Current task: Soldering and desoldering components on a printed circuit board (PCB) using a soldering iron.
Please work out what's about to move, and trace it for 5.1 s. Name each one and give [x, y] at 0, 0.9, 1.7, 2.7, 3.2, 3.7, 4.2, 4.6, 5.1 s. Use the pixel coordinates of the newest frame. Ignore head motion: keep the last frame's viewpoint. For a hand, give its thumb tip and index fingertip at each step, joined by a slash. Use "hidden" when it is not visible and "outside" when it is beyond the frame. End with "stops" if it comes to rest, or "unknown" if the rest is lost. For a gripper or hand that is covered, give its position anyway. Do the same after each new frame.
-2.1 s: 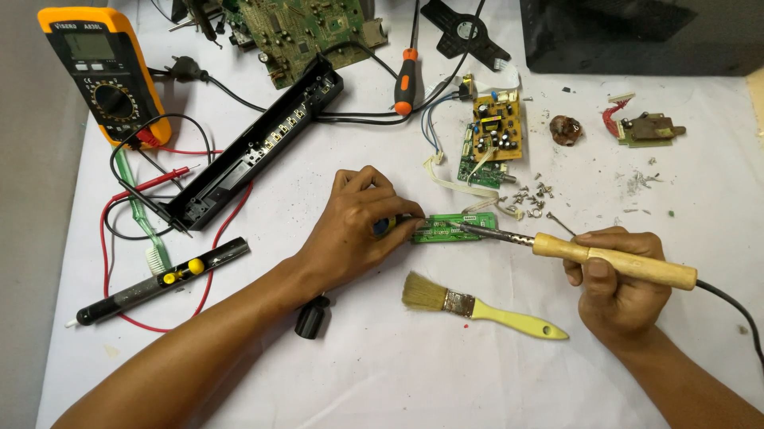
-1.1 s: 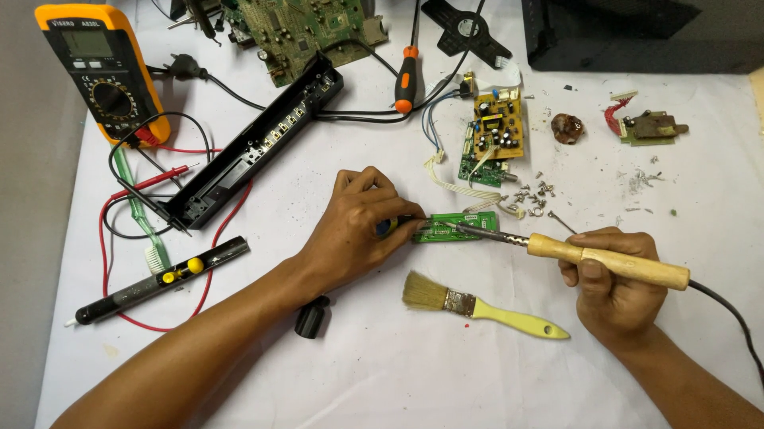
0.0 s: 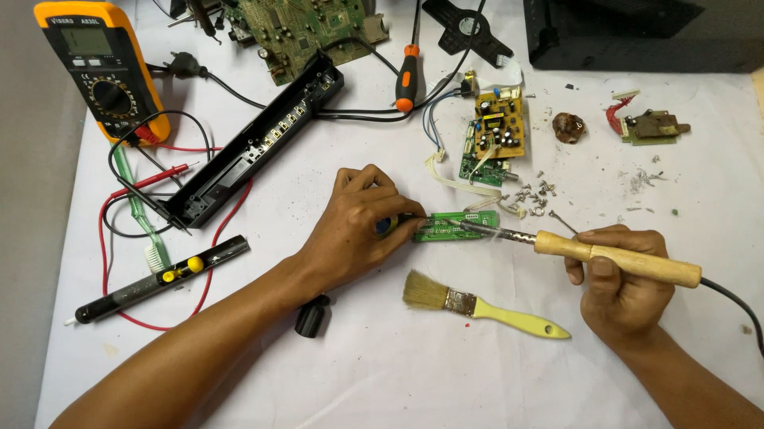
soldering iron with wooden handle: [571, 249] [564, 250] [563, 250] [566, 250] [577, 250] [579, 245] [585, 249] [580, 250] [597, 251]
long green circuit board: [429, 229] [429, 229] [429, 229] [429, 229] [429, 229] [423, 227] [425, 230] [425, 228] [402, 198]
blue spool of solder wire: [386, 224] [388, 224] [388, 224] [386, 224] [372, 210] [359, 199] [362, 207] stops
left hand: [426, 225]/[425, 216] [427, 227]/[427, 215] [427, 226]/[426, 217] [427, 224]/[425, 216] [406, 207]/[409, 189] [404, 237]/[396, 208] [409, 242]/[396, 214] [410, 240]/[395, 213] [398, 222]/[364, 208]
right hand: [601, 256]/[599, 243] [592, 256]/[591, 244] [591, 256]/[589, 242] [592, 258]/[593, 243] [607, 259]/[605, 244] [611, 249]/[606, 239] [616, 255]/[610, 242] [608, 257]/[610, 245] [629, 257]/[628, 244]

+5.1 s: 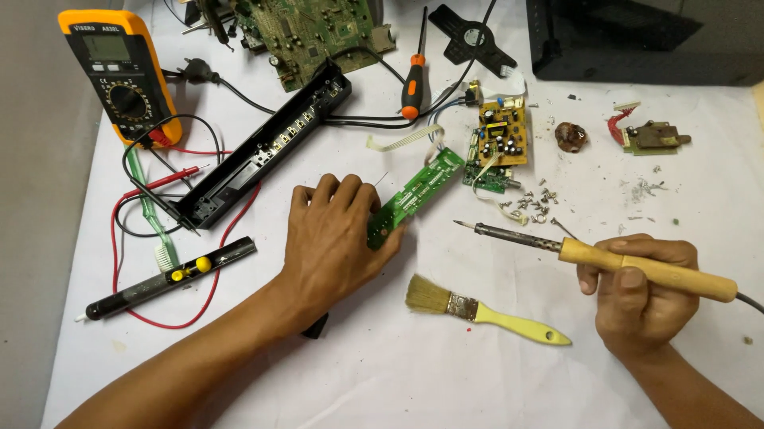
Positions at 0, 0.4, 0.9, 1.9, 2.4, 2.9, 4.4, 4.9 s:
soldering iron with wooden handle: [597, 259] [572, 247] [558, 228] [554, 240] [571, 233] [568, 204] [537, 216] [538, 216]
long green circuit board: [406, 203] [416, 228] stops
blue spool of solder wire: [366, 211] [363, 210] [359, 209] [369, 199] [374, 195] [374, 202] stops
left hand: [402, 227]/[369, 212] [423, 236]/[392, 226] [379, 200]/[375, 198] [386, 188]/[390, 186] [389, 193]/[388, 193] [386, 199]/[388, 196] stops
right hand: [628, 265]/[627, 252] [594, 258]/[601, 241] [581, 245]/[577, 225] [578, 249]/[583, 237] [595, 235]/[600, 229] [602, 191]/[598, 202] [562, 212]/[571, 213] [563, 212]/[574, 214]

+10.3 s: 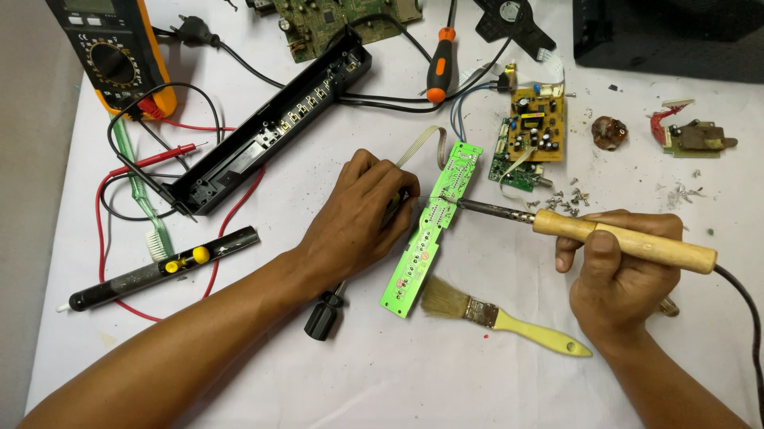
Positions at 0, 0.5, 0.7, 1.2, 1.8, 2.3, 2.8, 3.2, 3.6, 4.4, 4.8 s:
right hand: [603, 231]/[611, 229] [603, 231]/[612, 229] [605, 229]/[615, 230] [605, 231]/[611, 229] [608, 233]/[617, 233] [612, 231]/[619, 229] [605, 229]/[617, 230] [606, 230]/[614, 229] [618, 235]/[621, 229] [603, 231]/[610, 230] [605, 231]/[616, 233]

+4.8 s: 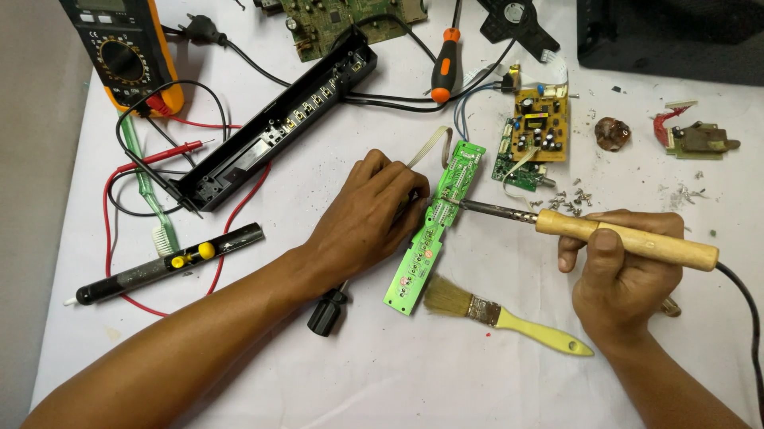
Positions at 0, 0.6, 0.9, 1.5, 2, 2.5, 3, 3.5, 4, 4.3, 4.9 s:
soldering iron with wooden handle: [575, 228] [574, 227] [575, 227] [598, 224] [622, 216] [614, 216] [621, 215] [629, 217] [634, 219] [656, 249] [618, 269]
blue spool of solder wire: [407, 203] [408, 203] [408, 202] [399, 197] [396, 197] [391, 204] [366, 162] [374, 167] stops
left hand: [425, 197]/[424, 196] [428, 198]/[424, 196] [427, 198]/[425, 196] [419, 195]/[419, 190] [416, 196]/[416, 189] [411, 195]/[411, 188] [398, 186]/[396, 154] [440, 257]/[417, 231] [424, 259]/[408, 225] [402, 254]/[413, 210] [411, 254]/[419, 217]
right hand: [608, 231]/[619, 232] [606, 229]/[618, 232] [606, 229]/[618, 232] [641, 220]/[643, 227] [668, 216]/[655, 214] [657, 212]/[641, 210] [666, 214]/[653, 210] [678, 216]/[659, 212] [680, 221]/[664, 214] [722, 252]/[693, 242] [642, 270]/[663, 261]

